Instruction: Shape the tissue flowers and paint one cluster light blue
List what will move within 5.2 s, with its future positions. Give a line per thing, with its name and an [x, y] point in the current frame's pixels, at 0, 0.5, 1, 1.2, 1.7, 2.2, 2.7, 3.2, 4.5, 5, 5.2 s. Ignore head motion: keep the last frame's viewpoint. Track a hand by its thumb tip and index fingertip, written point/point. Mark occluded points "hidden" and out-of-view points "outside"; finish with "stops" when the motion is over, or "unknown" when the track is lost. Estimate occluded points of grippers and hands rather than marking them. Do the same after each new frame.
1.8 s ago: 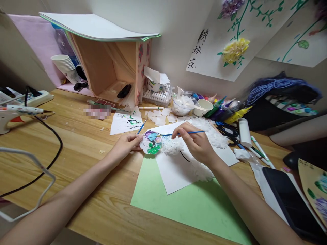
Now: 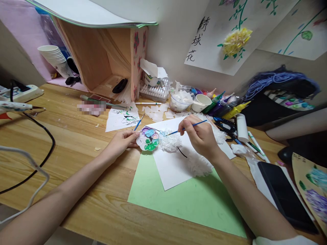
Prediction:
thin blue paintbrush: [186, 129] [189, 127] [188, 128] [192, 126] [178, 133] [178, 133] [191, 127] [187, 127] [183, 129] [178, 131] [193, 126]
right hand: [186, 121]/[181, 133] [187, 120]/[182, 132] [187, 121]/[181, 133] [191, 119]/[182, 132] [178, 129]/[170, 137] [179, 129]/[170, 136] [191, 120]/[184, 132] [188, 120]/[182, 132] [186, 124]/[176, 134] [180, 128]/[172, 135] [193, 120]/[182, 130]

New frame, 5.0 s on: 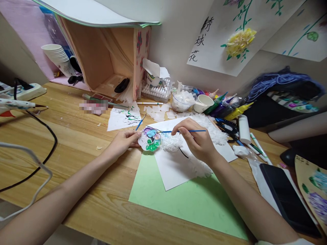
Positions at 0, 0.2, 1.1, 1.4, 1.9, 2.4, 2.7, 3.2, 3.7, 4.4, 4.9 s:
thin blue paintbrush: [180, 131] [196, 127] [182, 134] [182, 134] [186, 132] [185, 132] [186, 132] [186, 132] [184, 134] [184, 134] [189, 131]
right hand: [183, 128]/[174, 135] [196, 121]/[184, 130] [182, 129]/[178, 138] [182, 129]/[178, 137] [185, 127]/[179, 136] [184, 126]/[179, 136] [186, 125]/[180, 136] [186, 126]/[181, 137] [183, 128]/[179, 138] [184, 130]/[179, 138] [191, 126]/[181, 135]

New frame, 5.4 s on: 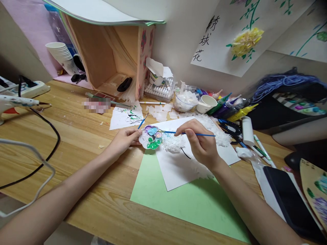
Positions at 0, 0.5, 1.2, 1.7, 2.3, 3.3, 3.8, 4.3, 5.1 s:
thin blue paintbrush: [186, 133] [194, 133] [186, 134] [187, 134] [190, 133] [191, 130] [196, 129] [187, 131] [186, 131]
right hand: [185, 131]/[176, 136] [196, 126]/[186, 137] [187, 130]/[182, 138] [187, 129]/[181, 138] [190, 127]/[183, 136] [196, 126]/[182, 130] [198, 122]/[188, 134] [189, 125]/[182, 135] [188, 125]/[181, 135]

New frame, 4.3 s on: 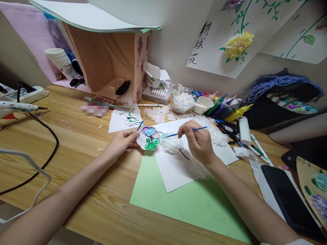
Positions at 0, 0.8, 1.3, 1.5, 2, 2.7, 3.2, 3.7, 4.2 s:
right hand: [185, 126]/[179, 136] [185, 127]/[179, 137] [192, 127]/[181, 135] [193, 129]/[180, 136] [194, 128]/[180, 135] [182, 129]/[178, 141] stops

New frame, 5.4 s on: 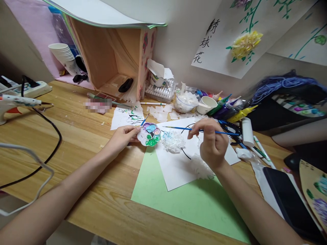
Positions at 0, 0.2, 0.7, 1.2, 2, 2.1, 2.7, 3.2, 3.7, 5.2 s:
thin blue paintbrush: [200, 131] [188, 135] [184, 137] [185, 137] [184, 135] [184, 134] [184, 135] [186, 135] [185, 136] [188, 133]
right hand: [206, 125]/[190, 135] [191, 130]/[184, 140] [183, 134]/[178, 143] [185, 132]/[179, 143] [186, 130]/[181, 142] [186, 130]/[182, 141] [186, 130]/[181, 142] [187, 130]/[181, 141] [184, 132]/[180, 143] [196, 132]/[181, 137]

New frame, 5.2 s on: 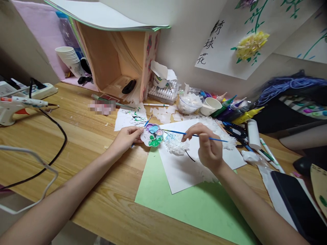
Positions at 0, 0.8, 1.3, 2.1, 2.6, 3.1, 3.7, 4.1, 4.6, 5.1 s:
flower-shaped paint palette: [152, 135] [152, 136] [150, 134] [151, 135] [151, 135] [153, 138] [147, 132] stops
thin blue paintbrush: [193, 135] [198, 133] [191, 134] [192, 134] [191, 134] [189, 135] [205, 127] [182, 121] [174, 126] [173, 127]
left hand: [148, 129]/[147, 133] [148, 129]/[147, 134] [146, 128]/[146, 131] [146, 128]/[146, 132] [146, 128]/[146, 132] [149, 130]/[148, 135] [142, 125]/[142, 130] stops
right hand: [202, 133]/[186, 139] [204, 128]/[192, 135] [200, 126]/[189, 136] [199, 126]/[188, 137] [197, 128]/[187, 138] [193, 132]/[181, 137] [210, 126]/[200, 127] [182, 120]/[176, 126] [173, 125]/[170, 130] [171, 126]/[169, 131]

